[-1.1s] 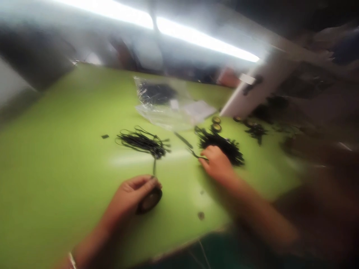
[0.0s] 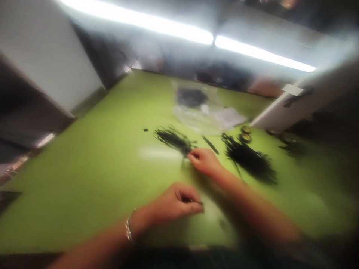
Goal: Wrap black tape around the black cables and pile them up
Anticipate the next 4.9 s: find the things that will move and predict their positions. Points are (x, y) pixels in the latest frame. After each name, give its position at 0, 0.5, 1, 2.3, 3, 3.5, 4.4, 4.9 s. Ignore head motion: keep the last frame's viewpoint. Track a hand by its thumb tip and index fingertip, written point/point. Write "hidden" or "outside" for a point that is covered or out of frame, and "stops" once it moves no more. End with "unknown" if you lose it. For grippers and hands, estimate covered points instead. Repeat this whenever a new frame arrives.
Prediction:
black tape roll: (187, 200) (185, 197) (181, 193) (178, 183) (186, 189) (177, 187) (179, 188) (176, 185)
black cable: (186, 155) (204, 157) (207, 168) (195, 166) (192, 166) (203, 162) (184, 170) (178, 168)
left hand: (203, 209)/(200, 213) (201, 205)/(197, 209) (192, 177)/(190, 187) (192, 180)/(192, 179) (196, 180)/(197, 183) (188, 171)/(184, 176) (189, 174)/(186, 178) (185, 168)/(182, 176)
right hand: (189, 155)/(189, 160) (204, 160)/(210, 168) (228, 161)/(224, 159) (190, 173)/(196, 181) (194, 173)/(203, 182) (202, 164)/(197, 173) (192, 178)/(190, 184) (195, 174)/(192, 172)

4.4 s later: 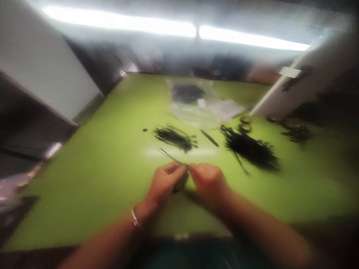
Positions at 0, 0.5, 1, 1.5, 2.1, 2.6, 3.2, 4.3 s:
left hand: (188, 167)/(186, 172) (184, 162)/(182, 170) (186, 164)/(186, 169) (186, 163)/(183, 182) (184, 166)/(180, 174) (191, 166)/(189, 179) (187, 163)/(180, 183) (191, 167)/(191, 175)
right hand: (192, 171)/(191, 177) (194, 167)/(191, 165) (190, 169)/(187, 169) (194, 167)/(192, 173) (192, 170)/(185, 169) (192, 169)/(191, 174) (193, 170)/(191, 177) (195, 160)/(191, 169)

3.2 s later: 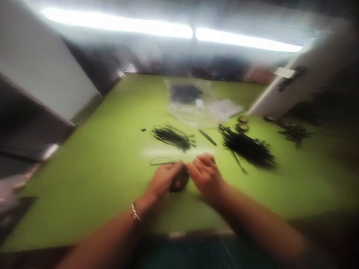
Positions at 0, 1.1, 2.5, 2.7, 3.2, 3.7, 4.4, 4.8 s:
left hand: (185, 161)/(178, 181) (189, 165)/(189, 173) (187, 164)/(181, 182) (186, 164)/(185, 174) (185, 163)/(185, 178) (183, 170)/(186, 171) (183, 171)/(186, 173) (184, 162)/(185, 172)
right hand: (191, 168)/(189, 175) (193, 158)/(189, 167) (192, 169)/(185, 170) (194, 163)/(191, 162) (193, 166)/(193, 174) (190, 167)/(190, 169) (196, 162)/(194, 165) (195, 164)/(190, 164)

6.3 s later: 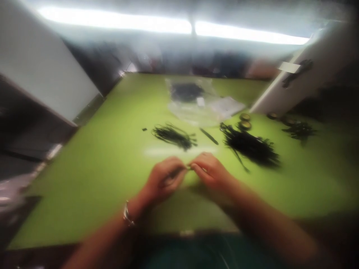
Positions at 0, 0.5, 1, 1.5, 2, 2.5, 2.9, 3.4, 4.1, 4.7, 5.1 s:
black tape roll: (174, 174) (174, 173) (175, 178) (170, 169) (172, 170) (177, 176) (168, 168) (171, 168) (175, 177) (171, 171) (172, 178)
left hand: (185, 172)/(186, 173) (185, 172)/(188, 173) (186, 166)/(185, 169) (185, 168)/(184, 171) (188, 171)/(188, 166) (188, 166)/(188, 171) (186, 167)/(184, 169) (187, 169)/(187, 165) (187, 165)/(186, 172) (186, 172)/(187, 171) (186, 166)/(182, 171)

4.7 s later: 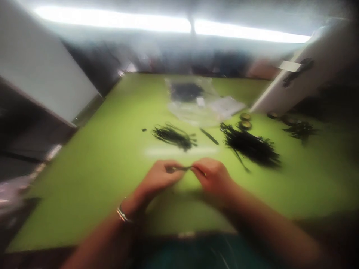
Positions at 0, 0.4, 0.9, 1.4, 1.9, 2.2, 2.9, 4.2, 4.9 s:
black tape roll: (171, 172) (172, 179) (172, 171) (177, 177) (174, 173) (177, 180) (171, 172) (179, 179) (176, 182)
left hand: (186, 173)/(186, 172) (186, 167)/(182, 172) (188, 171)/(185, 152) (186, 164)/(186, 172) (188, 173)/(190, 172) (186, 173)/(182, 151) (186, 167)/(185, 171) (186, 165)/(187, 169) (185, 165)/(181, 175)
right hand: (193, 169)/(193, 173) (192, 169)/(194, 175) (192, 169)/(192, 177) (195, 167)/(191, 166) (191, 170)/(193, 178) (194, 167)/(194, 170) (191, 169)/(190, 169) (193, 168)/(190, 172) (195, 169)/(188, 166)

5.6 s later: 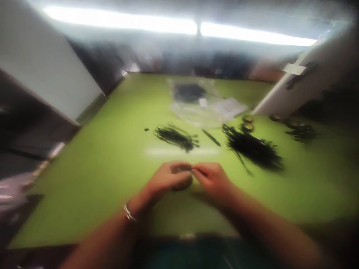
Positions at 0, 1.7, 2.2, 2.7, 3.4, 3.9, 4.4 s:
black tape roll: (181, 180) (189, 194) hidden hidden (174, 176) (153, 162) (155, 161)
black cable: (196, 170) (202, 195) (235, 182) (269, 169) (246, 141) (239, 135) hidden
left hand: (192, 174)/(192, 168) (204, 201)/(197, 206) unknown
right hand: (194, 172)/(192, 178) (207, 200)/(218, 208) outside (273, 176)/(255, 176) (249, 141)/(246, 144) (236, 134)/(236, 130) (187, 144)/(187, 144)

